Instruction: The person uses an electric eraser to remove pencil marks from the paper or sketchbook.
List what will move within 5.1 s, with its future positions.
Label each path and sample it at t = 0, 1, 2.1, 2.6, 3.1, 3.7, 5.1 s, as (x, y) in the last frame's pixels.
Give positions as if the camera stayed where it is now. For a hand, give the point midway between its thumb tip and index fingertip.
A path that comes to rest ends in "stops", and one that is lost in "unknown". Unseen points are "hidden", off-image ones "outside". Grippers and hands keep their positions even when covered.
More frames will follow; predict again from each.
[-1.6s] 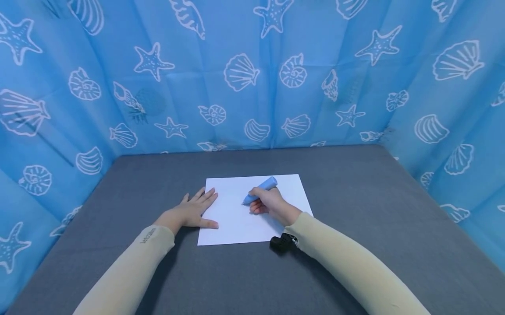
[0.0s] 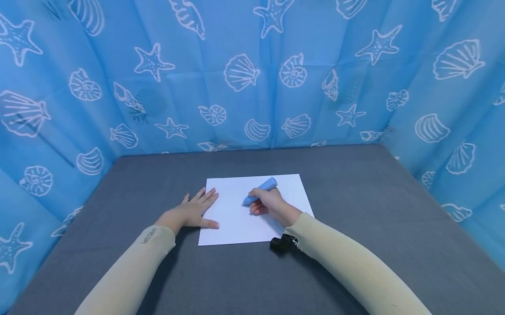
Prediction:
blue electric eraser: (260, 191) (263, 191) (266, 189) (263, 188) (260, 191) (263, 191) (283, 183)
right hand: (255, 197) (257, 198) (257, 196) (254, 197) (254, 196) (255, 197) (275, 186)

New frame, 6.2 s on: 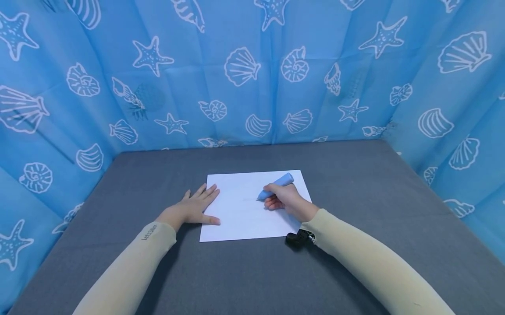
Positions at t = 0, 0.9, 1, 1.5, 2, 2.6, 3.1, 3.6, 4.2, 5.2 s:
blue electric eraser: (276, 186) (278, 184) (276, 185) (272, 184) (264, 184) stops
right hand: (270, 191) (270, 191) (270, 191) (265, 192) (257, 192) stops

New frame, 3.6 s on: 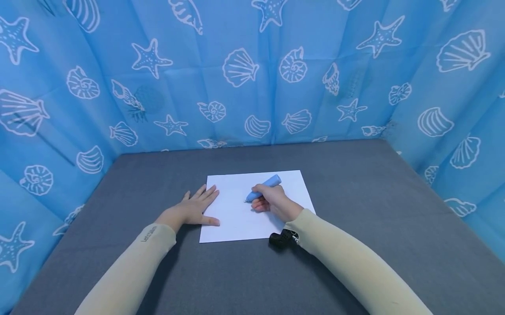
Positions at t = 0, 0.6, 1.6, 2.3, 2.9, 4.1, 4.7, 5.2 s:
blue electric eraser: (264, 187) (262, 186) (263, 185) (261, 185) (258, 187) (273, 183) (299, 177) (314, 185)
right hand: (257, 193) (256, 192) (257, 191) (254, 193) (254, 193) (267, 190) (292, 179) (313, 184)

